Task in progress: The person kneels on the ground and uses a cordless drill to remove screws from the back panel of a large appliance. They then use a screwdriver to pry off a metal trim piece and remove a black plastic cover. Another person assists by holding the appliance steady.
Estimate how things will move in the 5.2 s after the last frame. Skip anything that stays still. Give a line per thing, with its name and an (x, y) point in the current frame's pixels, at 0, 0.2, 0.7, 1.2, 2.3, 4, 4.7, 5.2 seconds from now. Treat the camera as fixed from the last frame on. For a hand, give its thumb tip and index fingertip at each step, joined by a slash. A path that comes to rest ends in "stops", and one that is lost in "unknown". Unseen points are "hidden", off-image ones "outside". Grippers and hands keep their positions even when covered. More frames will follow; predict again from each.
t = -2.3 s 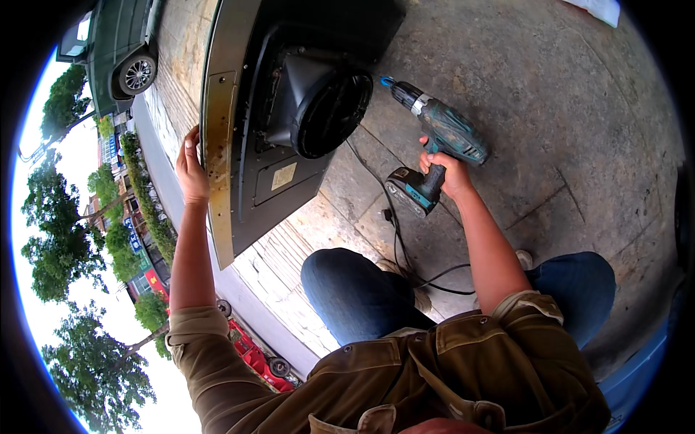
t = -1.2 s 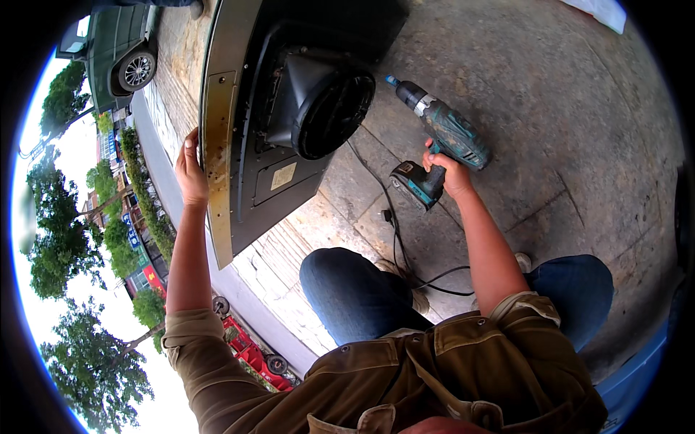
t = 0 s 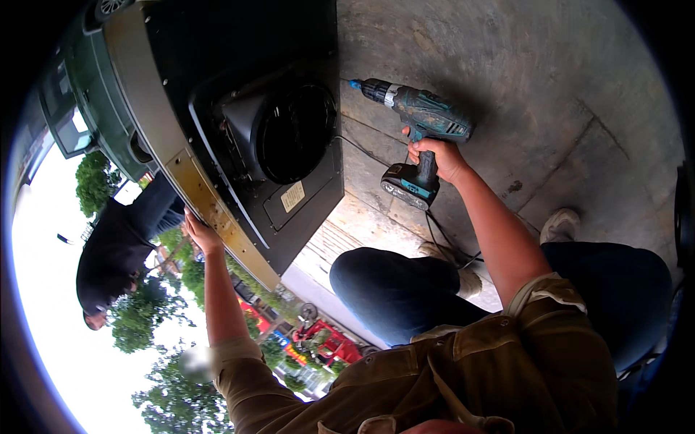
teal cordless drill: (426, 111) (421, 115) (416, 124) (421, 125) (417, 126) (416, 129) (437, 151) (421, 162)
left hand: (184, 211)/(197, 201) (184, 215)/(192, 205) (193, 222)/(189, 214) (199, 219)/(189, 212) (198, 220)/(188, 214) (193, 215)/(182, 207) (234, 221)/(226, 199) (364, 95)/(378, 90)
right hand: (416, 146)/(404, 133) (410, 149)/(397, 134) (405, 158)/(393, 145) (409, 158)/(398, 145) (407, 159)/(394, 145) (404, 163)/(399, 153) (435, 179)/(429, 160) (423, 178)/(414, 160)

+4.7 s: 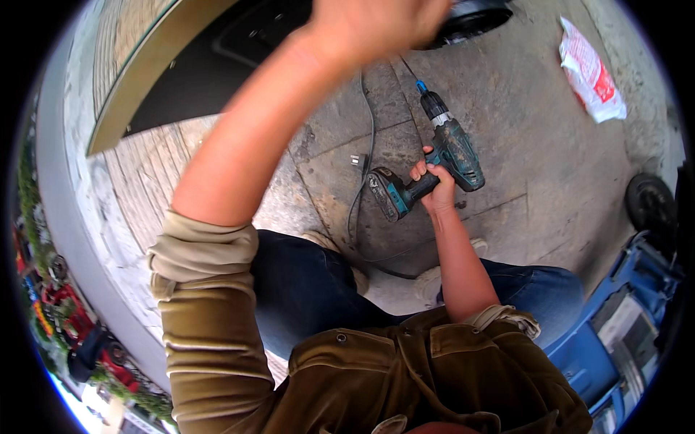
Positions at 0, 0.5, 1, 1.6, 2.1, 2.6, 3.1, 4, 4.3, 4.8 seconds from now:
teal cordless drill: (454, 150) (457, 147) (455, 150) (443, 158) (416, 131) (424, 118) (423, 109) stops
left hand: outside (432, 69)/(427, 75) outside outside unknown
right hand: (431, 166)/(426, 149) (437, 158)/(429, 140) (432, 164)/(424, 147) (421, 170)/(414, 155) (400, 144)/(395, 127) (403, 127)/(404, 133) (399, 118)/(403, 123) stops

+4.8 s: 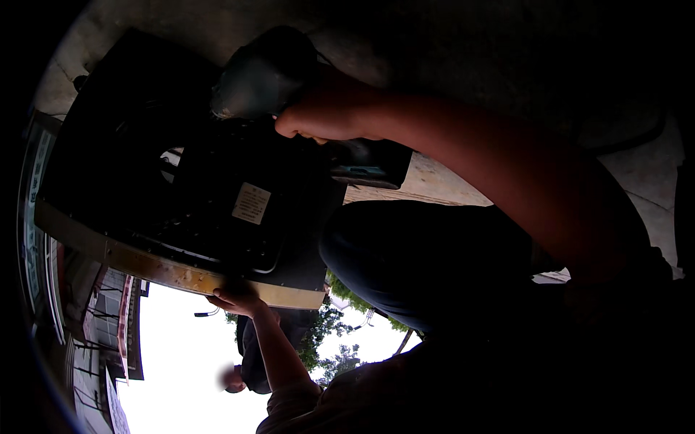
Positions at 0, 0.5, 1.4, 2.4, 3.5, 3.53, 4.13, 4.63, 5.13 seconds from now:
teal cordless drill: (264, 77) (263, 78) (261, 80) (250, 71) (289, 45) (305, 25) (110, 357) (109, 363) (108, 373)
left hand: (213, 290)/(204, 288) (211, 291)/(204, 290) (212, 290)/(204, 286) (212, 292)/(205, 287) (225, 281)/(213, 278) (225, 279)/(211, 278) (215, 277)/(200, 281) stops
right hand: (290, 129)/(307, 127) (297, 134)/(305, 127) (293, 130)/(304, 131) (297, 119)/(309, 115) (349, 115)/(326, 94) (351, 118)/(325, 92) (150, 396)/(120, 366) (158, 397)/(126, 376) (154, 403)/(133, 397)

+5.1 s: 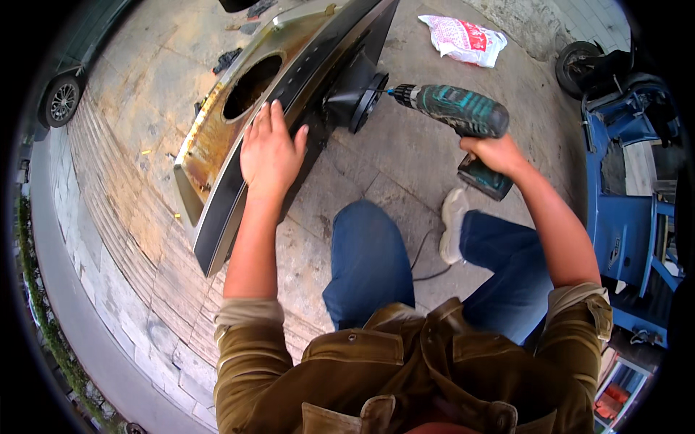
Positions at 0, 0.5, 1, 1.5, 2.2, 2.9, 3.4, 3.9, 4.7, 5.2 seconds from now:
teal cordless drill: (460, 110) (456, 114) (446, 119) (442, 118) (441, 119) (441, 119) (444, 125) (462, 125) (478, 133) (495, 142)
black plastic vent outlet cover: (355, 95) (355, 95) (356, 89) (355, 88) (357, 88) (358, 87) (361, 90) (371, 94) (391, 141) (386, 148)
left hand: (301, 126)/(272, 101) (350, 125)/(351, 109) (363, 101)/(355, 91) (363, 101)/(355, 94) (362, 98)/(355, 91) (363, 98)/(357, 91) (369, 105)/(365, 97) (384, 119)/(381, 109) (384, 158)/(385, 155) (380, 169)/(380, 162)
right hand: (463, 144)/(466, 138) (445, 137)/(449, 147) (433, 138)/(426, 133) (430, 136)/(418, 124) (430, 138)/(418, 125) (428, 137)/(418, 125) (431, 143)/(423, 133) (450, 142)/(439, 128) (464, 149)/(457, 135) (477, 154)/(477, 147)

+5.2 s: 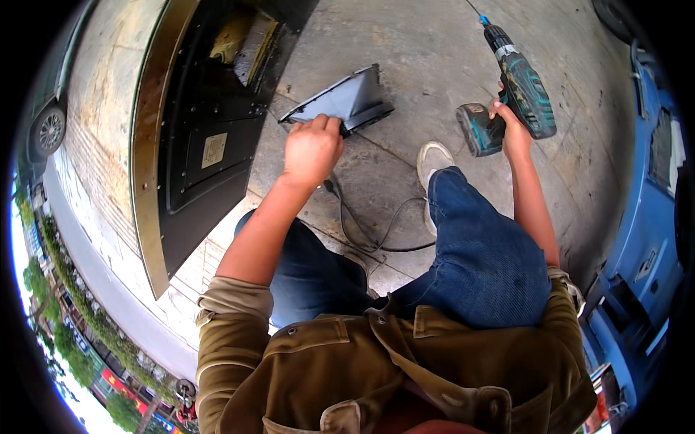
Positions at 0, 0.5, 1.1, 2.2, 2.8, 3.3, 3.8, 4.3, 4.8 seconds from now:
teal cordless drill: (525, 90) (539, 106) (552, 119) (553, 117) (434, 165) (376, 147) (352, 169) (344, 157) (342, 200)
black plastic vent outlet cover: (345, 103) (356, 98) (428, 37) (375, 17) stops
left hand: (336, 137)/(335, 127) (344, 124)/(340, 112) (376, 22)/(376, 26) (335, 139)/(338, 132) (256, 152)/(281, 128) (244, 142)/(251, 136) (251, 142)/(249, 130) (247, 135)/(246, 125) (222, 174)/(223, 158)
right hand: (495, 105)/(496, 92) (517, 115)/(523, 116) (528, 124)/(534, 117) (524, 122)/(523, 103) (434, 195)/(426, 156) (363, 188)/(366, 182) (335, 192)/(333, 182) (328, 186)/(324, 175) (328, 208)/(324, 197)

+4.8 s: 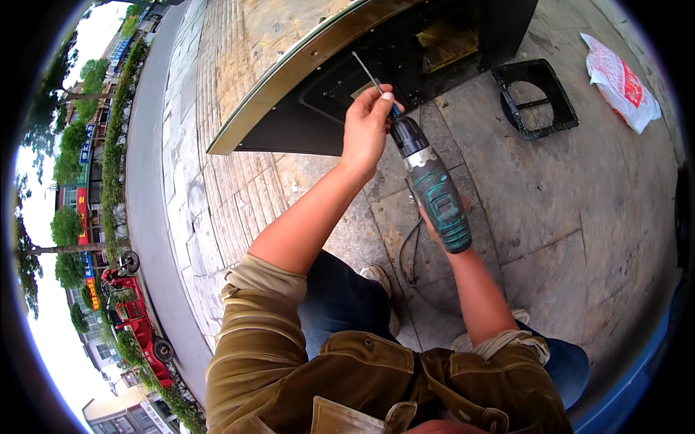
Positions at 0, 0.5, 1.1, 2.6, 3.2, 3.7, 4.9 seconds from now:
teal cordless drill: (437, 199) (407, 196) (412, 193) (449, 100) (476, 161) (395, 66) (435, 87)
left hand: (389, 94)/(392, 89) (352, 90)/(357, 83) (354, 85)/(361, 88) (388, 85)/(399, 88) (349, 61)/(361, 68) (385, 86)/(394, 80) (390, 82)/(399, 79)
right hand: (421, 196)/(425, 187) (396, 192)/(401, 177) (411, 183)/(416, 168) (498, 123)/(487, 93) (485, 157)/(467, 127) (446, 75)/(432, 55) (465, 115)/(454, 85)

